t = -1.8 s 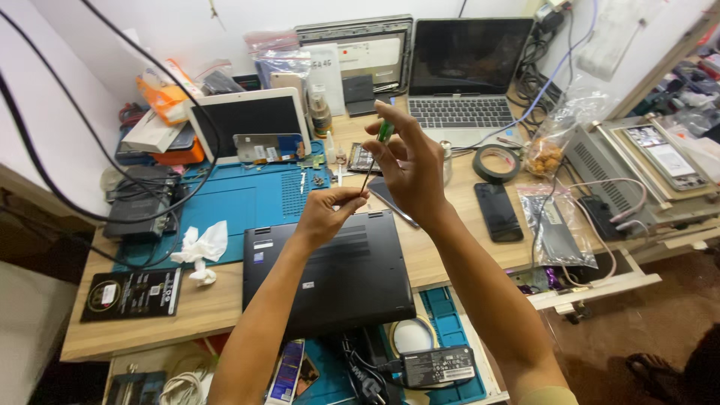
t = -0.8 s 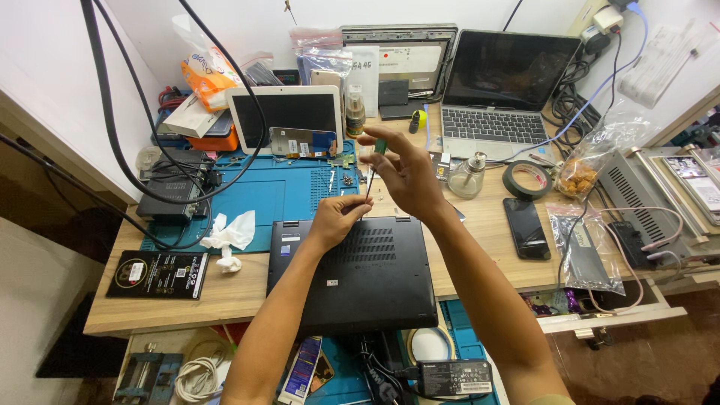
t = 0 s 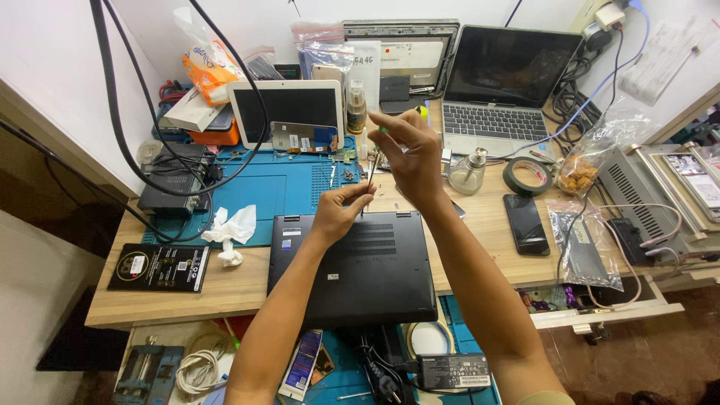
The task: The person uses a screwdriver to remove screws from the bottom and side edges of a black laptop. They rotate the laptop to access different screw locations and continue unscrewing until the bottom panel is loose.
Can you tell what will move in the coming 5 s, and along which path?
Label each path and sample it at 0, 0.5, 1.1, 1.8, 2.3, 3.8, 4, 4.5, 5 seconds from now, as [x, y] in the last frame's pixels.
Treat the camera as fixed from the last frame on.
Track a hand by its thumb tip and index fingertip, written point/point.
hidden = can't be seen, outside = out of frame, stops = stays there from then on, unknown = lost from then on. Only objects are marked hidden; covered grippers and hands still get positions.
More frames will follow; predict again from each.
right hand: [375, 134]/[374, 112] [374, 136]/[374, 115] [358, 139]/[356, 122] [368, 134]/[364, 118] [359, 143]/[358, 118] [349, 150]/[359, 111] [363, 143]/[369, 103] [350, 153]/[366, 106] [357, 148]/[364, 109]

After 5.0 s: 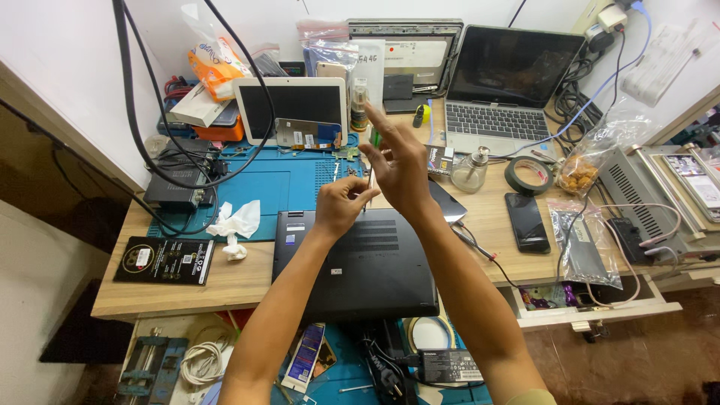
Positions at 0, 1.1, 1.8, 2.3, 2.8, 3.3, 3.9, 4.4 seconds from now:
green-handled screwdriver: [372, 164] [267, 170] [265, 170] [261, 172] [264, 171] [262, 172] [264, 173] [261, 180]
left hand: [376, 190]/[372, 189] [278, 198]/[282, 192] [281, 197]/[284, 191] [278, 191]/[282, 182] [280, 193]/[275, 189] [284, 191]/[275, 181] [279, 191]/[271, 189] [274, 204]/[275, 198]
right hand: [362, 145]/[370, 106] [255, 154]/[246, 120] [251, 157]/[234, 124] [251, 150]/[234, 126] [249, 158]/[244, 121] [250, 157]/[239, 121] [250, 162]/[243, 114] [245, 165]/[239, 115]

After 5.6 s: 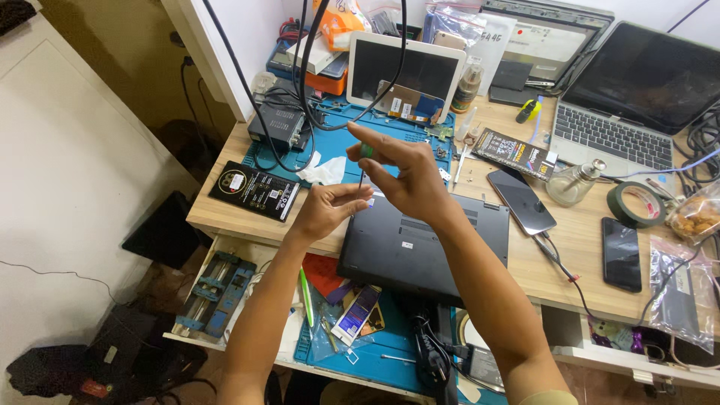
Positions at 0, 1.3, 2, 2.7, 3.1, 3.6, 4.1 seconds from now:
green-handled screwdriver: [362, 175] [362, 178] [360, 176] [372, 174] [378, 175] [454, 191] [454, 194]
left hand: [370, 205]/[374, 187] [374, 195]/[368, 187] [376, 195]/[366, 186] [377, 198]/[370, 176] [382, 200]/[381, 186] [434, 235]/[441, 231] [433, 234]/[443, 230]
right hand: [362, 162]/[351, 126] [361, 158]/[356, 133] [355, 162]/[364, 116] [368, 165]/[381, 106] [382, 166]/[402, 107] [465, 178]/[482, 140] [469, 182]/[480, 148]

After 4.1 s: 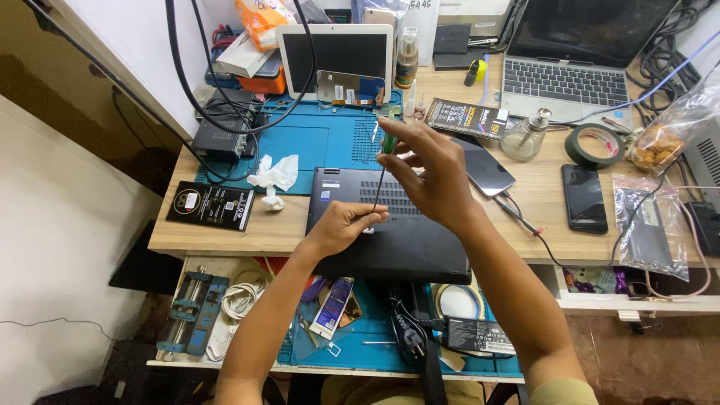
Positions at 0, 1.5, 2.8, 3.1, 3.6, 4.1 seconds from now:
green-handled screwdriver: [382, 171] [373, 207] [379, 202] stops
left hand: [379, 214]/[389, 208] [377, 227]/[384, 223] [362, 222]/[371, 212] [364, 224]/[373, 211] [369, 223]/[379, 214] [371, 221]/[380, 215]
right hand: [383, 156]/[381, 120] [371, 197]/[362, 180] [378, 188]/[370, 172] [375, 187]/[367, 176] [362, 205]/[361, 157] [382, 188]/[377, 152]

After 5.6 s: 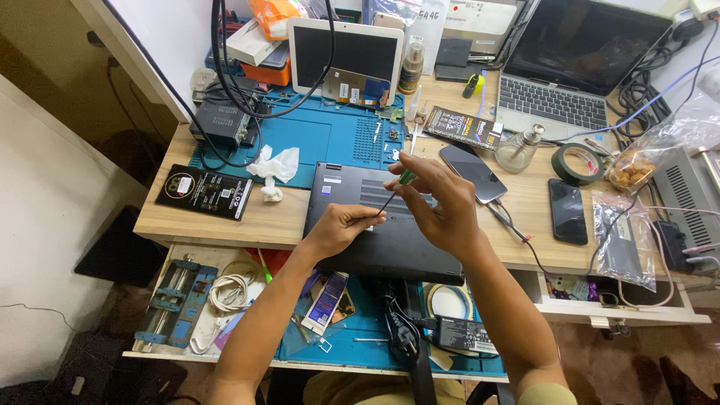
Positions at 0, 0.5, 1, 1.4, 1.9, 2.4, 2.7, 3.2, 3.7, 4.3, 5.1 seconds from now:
green-handled screwdriver: [393, 196] [394, 194] [393, 196] [397, 194] [444, 179] [425, 188] [404, 195] [395, 198] [386, 200] [388, 209] [393, 207]
left hand: [377, 218]/[386, 215] [378, 218]/[387, 215] [377, 219]/[384, 216] [380, 219]/[387, 216] [374, 242]/[370, 224] [373, 244]/[367, 228] [372, 244]/[366, 229] [371, 244]/[365, 228] [360, 235]/[362, 226] [368, 233]/[366, 226] [369, 234]/[366, 228]
right hand: [402, 187]/[402, 152] [401, 186]/[403, 151] [400, 192]/[400, 153] [405, 188]/[407, 150] [464, 173]/[493, 132] [435, 183]/[451, 144] [415, 188]/[424, 152] [401, 192]/[401, 159] [398, 183]/[383, 168] [396, 202]/[387, 183] [403, 195]/[387, 178]

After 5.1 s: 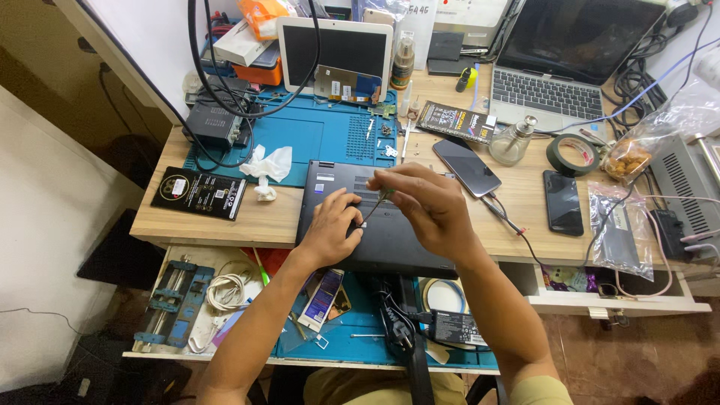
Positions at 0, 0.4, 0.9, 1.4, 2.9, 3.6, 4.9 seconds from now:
green-handled screwdriver: [377, 205] [385, 207] [383, 203] [389, 197] [526, 193] [506, 185] [516, 188]
left hand: [362, 233]/[359, 227] [360, 231]/[358, 226] [359, 230]/[358, 227] [359, 229]/[359, 225] [371, 215]/[363, 221] [505, 200]/[511, 182] [503, 201]/[519, 197]
right hand: [387, 192]/[369, 176] [392, 200]/[385, 183] [390, 204]/[385, 175] [396, 193]/[395, 153] [536, 188]/[559, 159] [519, 165]/[518, 146] [535, 168]/[536, 153]

